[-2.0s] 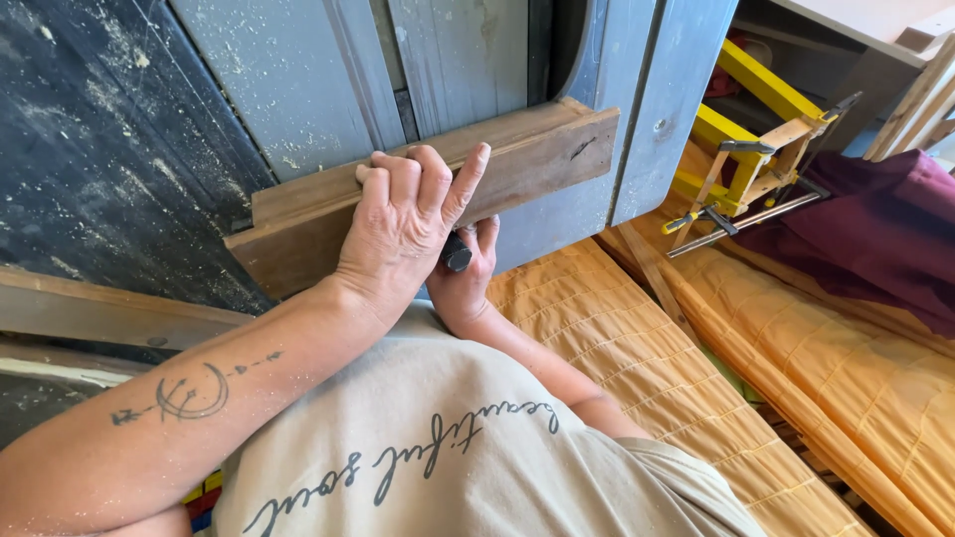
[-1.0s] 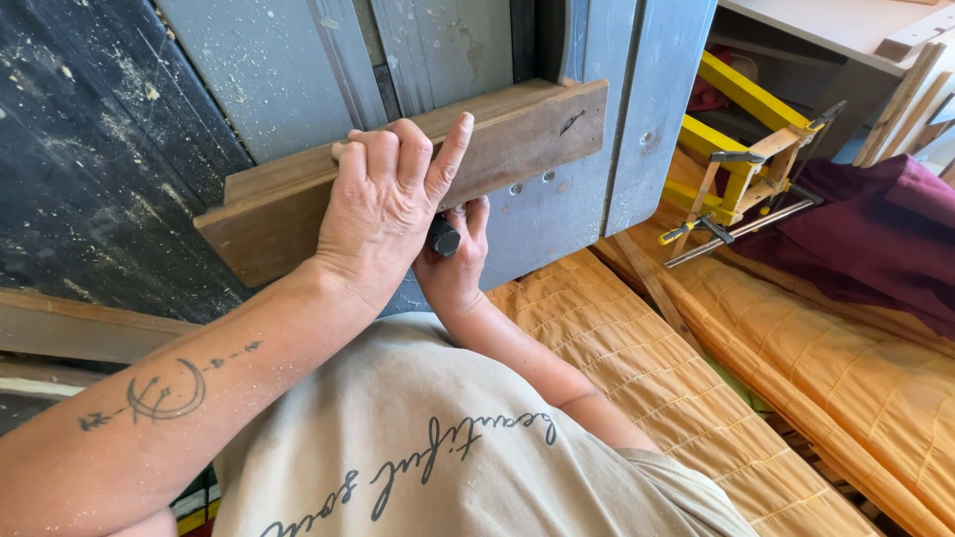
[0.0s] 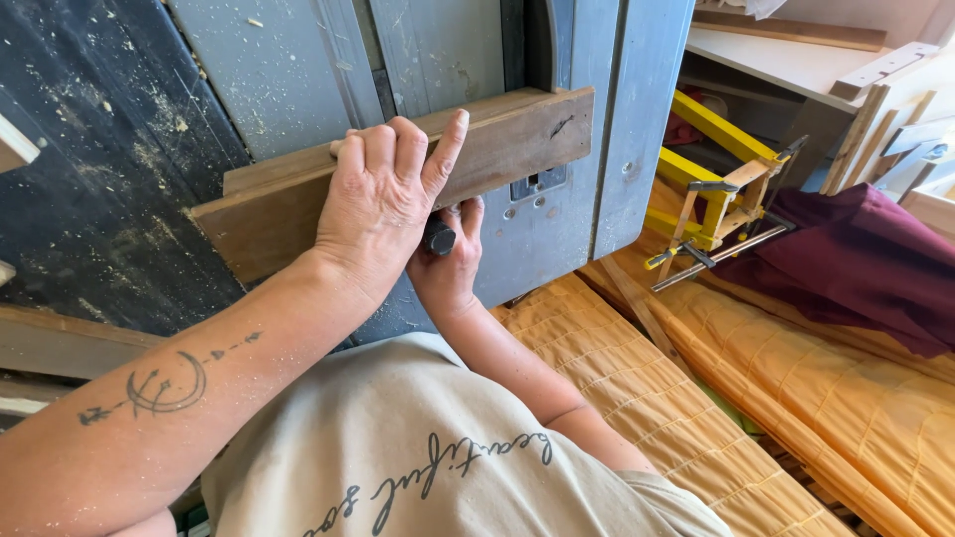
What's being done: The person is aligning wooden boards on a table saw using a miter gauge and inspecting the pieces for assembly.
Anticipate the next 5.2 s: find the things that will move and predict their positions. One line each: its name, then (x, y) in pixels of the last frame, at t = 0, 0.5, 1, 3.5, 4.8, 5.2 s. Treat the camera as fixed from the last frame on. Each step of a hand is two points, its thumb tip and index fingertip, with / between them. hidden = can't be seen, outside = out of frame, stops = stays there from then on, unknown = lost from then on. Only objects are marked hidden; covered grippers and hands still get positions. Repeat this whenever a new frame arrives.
L-shaped brown wooden board assembly: (400, 176) (395, 161) (386, 135) hidden (309, 533) outside
red miter gauge: (437, 230) (433, 218) (429, 196) (392, 22) (448, 382) (439, 391)
left hand: (410, 179)/(467, 115) (406, 162)/(464, 98) (399, 137)/(455, 65) unknown
right hand: (416, 222)/(434, 202) (413, 213)/(426, 197) (409, 192)/(428, 159) (339, 26)/outside (417, 312)/(447, 311) (421, 313)/(450, 312)

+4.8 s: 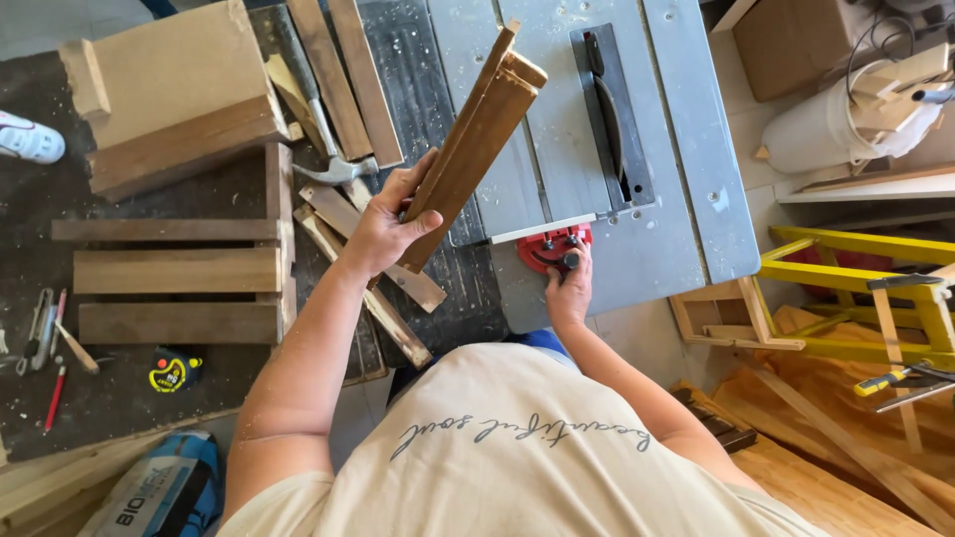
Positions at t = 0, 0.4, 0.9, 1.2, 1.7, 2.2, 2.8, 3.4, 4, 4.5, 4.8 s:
L-shaped brown wooden board assembly: (467, 149) (420, 209) (363, 259) (372, 262) (383, 262) (439, 257) (444, 305) (454, 283) (498, 309) (691, 352) (781, 384)
red miter gauge: (554, 246) (555, 258) (556, 258) stops
left hand: (446, 219)/(434, 156) (398, 262)/(402, 233) (349, 313)/(383, 313) (342, 320)/(392, 324) (338, 317)/(402, 331) (398, 307)/(406, 282) (407, 346)/(415, 318) (405, 337)/(408, 298) (459, 341)/(473, 328) (610, 390)/(609, 374) (700, 427)/(698, 392)
right hand: (546, 269)/(566, 257) (551, 279)/(570, 268) (551, 278)/(574, 264) (551, 280)/(573, 267) (549, 280)/(573, 268) (513, 330)/(568, 199) (518, 282)/(497, 202) (468, 312)/(473, 260) (462, 405)/(448, 323) (676, 378)/(730, 346) (764, 389)/(777, 391)

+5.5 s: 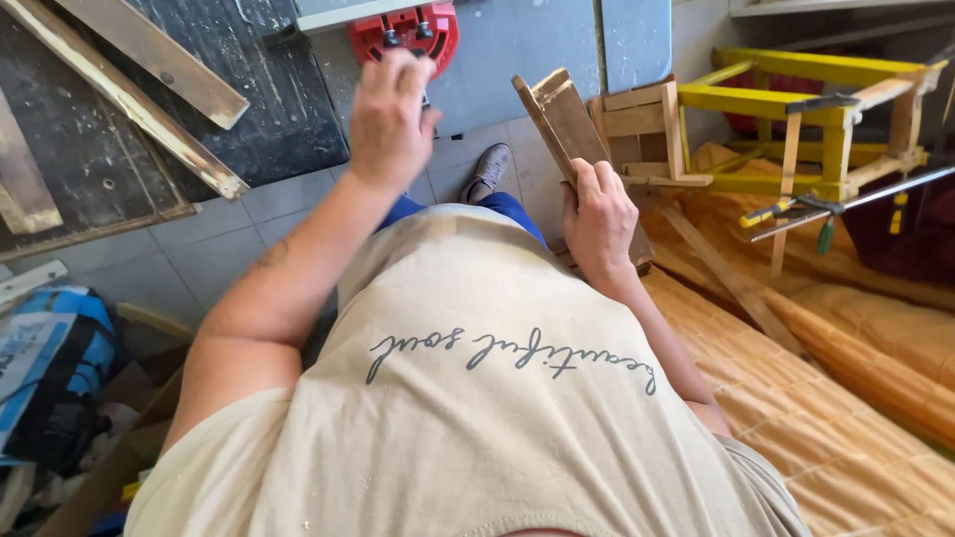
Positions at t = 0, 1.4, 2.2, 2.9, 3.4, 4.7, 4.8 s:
L-shaped brown wooden board assembly: (582, 161) (622, 121) (615, 107) (542, 80) (506, 55) (519, 70) (519, 69)
red miter gauge: (403, 33) (414, 58) (454, 211) (137, 83) outside outside outside
left hand: (438, 110)/(434, 76) (414, 96)/(420, 55) (459, 233)/(464, 232) (178, 125)/(160, 102) (174, 36)/outside (527, 129)/(505, 118) (525, 126)/(503, 115)
right hand: (572, 186)/(575, 166) (616, 147)/(617, 131) (610, 141)/(613, 117) (535, 114)/(538, 98) (487, 91)/(500, 71) (537, 149)/(536, 159) (537, 146)/(537, 159)

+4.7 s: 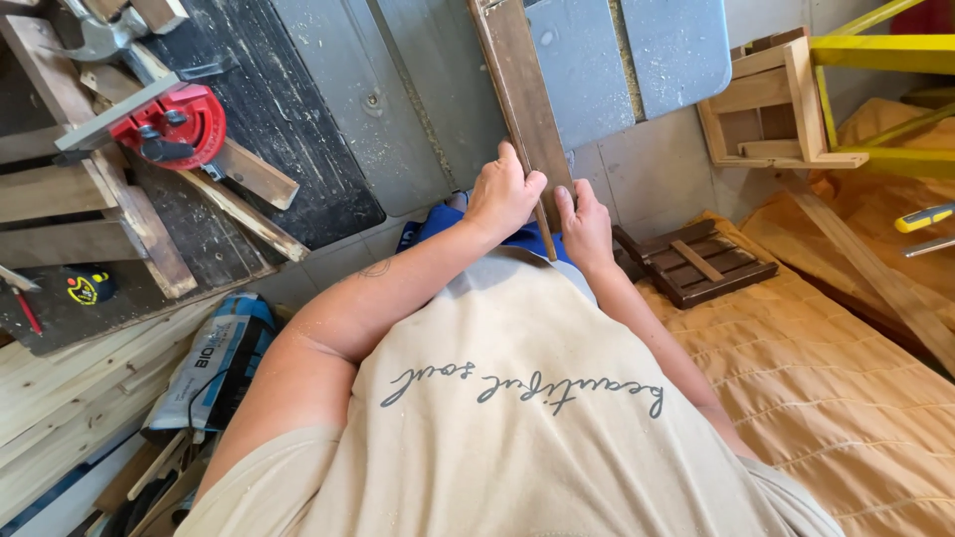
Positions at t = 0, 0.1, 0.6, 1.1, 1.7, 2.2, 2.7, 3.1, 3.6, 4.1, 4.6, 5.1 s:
L-shaped brown wooden board assembly: (525, 112) (526, 110) (525, 95) (528, 91) (529, 88) (533, 88) (533, 89) (532, 84) (531, 83) (530, 82) stops
left hand: (532, 177)/(514, 164) (531, 174)/(513, 161) (536, 161)/(518, 151) (539, 154)/(519, 143) (541, 151)/(519, 138) (545, 151)/(523, 138) (545, 150)/(522, 136) (545, 147)/(522, 133) (543, 146)/(523, 134) (541, 141)/(519, 127) stops
right hand: (556, 189)/(562, 195) (555, 187)/(562, 195) (562, 173)/(569, 185) (566, 166)/(572, 179) (570, 166)/(576, 177) (571, 164)/(579, 172) (570, 163)/(578, 175) (569, 161)/(578, 176) (566, 160)/(575, 176) stops

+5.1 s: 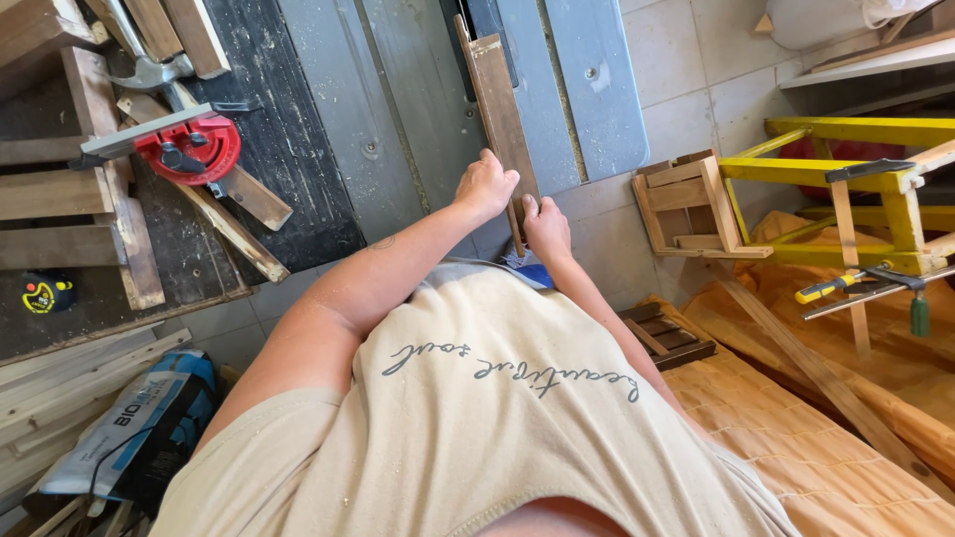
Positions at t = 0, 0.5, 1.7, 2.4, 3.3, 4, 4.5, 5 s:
L-shaped brown wooden board assembly: (501, 131) (500, 130) (497, 127) (497, 126) (499, 131) (488, 175) (327, 154) (189, 242)
left hand: (508, 176)/(491, 167) (507, 175)/(491, 167) (507, 173)/(490, 164) (504, 172)/(488, 162) (505, 178)/(488, 166) (501, 227)/(479, 215) (329, 233)/(320, 187) (194, 308)/(193, 298)
right hand: (526, 196)/(533, 214) (524, 195)/(532, 214) (526, 192)/(531, 216) (526, 191)/(530, 216) (521, 197)/(529, 220) (525, 243)/(525, 251) (357, 180)/(369, 142) (139, 136)/(159, 159)

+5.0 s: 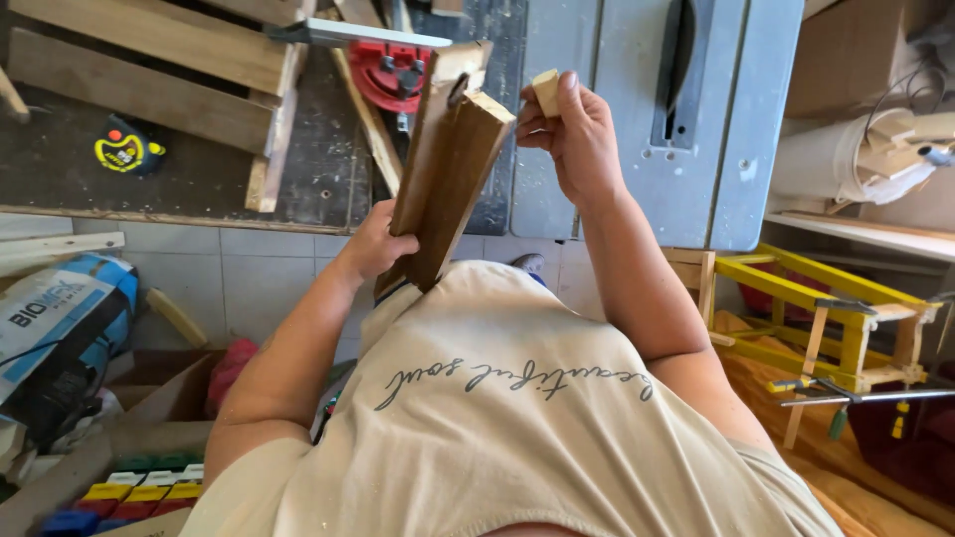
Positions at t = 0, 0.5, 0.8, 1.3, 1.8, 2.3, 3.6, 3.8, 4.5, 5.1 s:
L-shaped brown wooden board assembly: (445, 176) (342, 156) (341, 148) (371, 121) (419, 129) (434, 140) (456, 170) (463, 174) (510, 220) (587, 275)
small wooden offcut block: (548, 92) hidden hidden hidden (470, 77) (470, 77) (470, 77) (470, 77) (470, 77) hidden
left hand: (416, 242)/(417, 232) (308, 199)/(383, 216) (332, 199)/(388, 222) (344, 206)/(403, 193) (387, 191)/(400, 164) (389, 197)/(404, 160) (404, 169)/(439, 182) (412, 204)/(433, 199) (464, 248)/(464, 237) (545, 291)/(520, 290)
right hand: (561, 77)/(526, 97) (365, 81)/(355, 21) (354, 90)/(345, 13) (416, 57)/(393, 33) (455, 44)/(462, 33) (488, 62)/(476, 63) (459, 155)/(510, 102) (476, 158)/(513, 118) (590, 211)/(662, 161) (682, 265)/(685, 251)

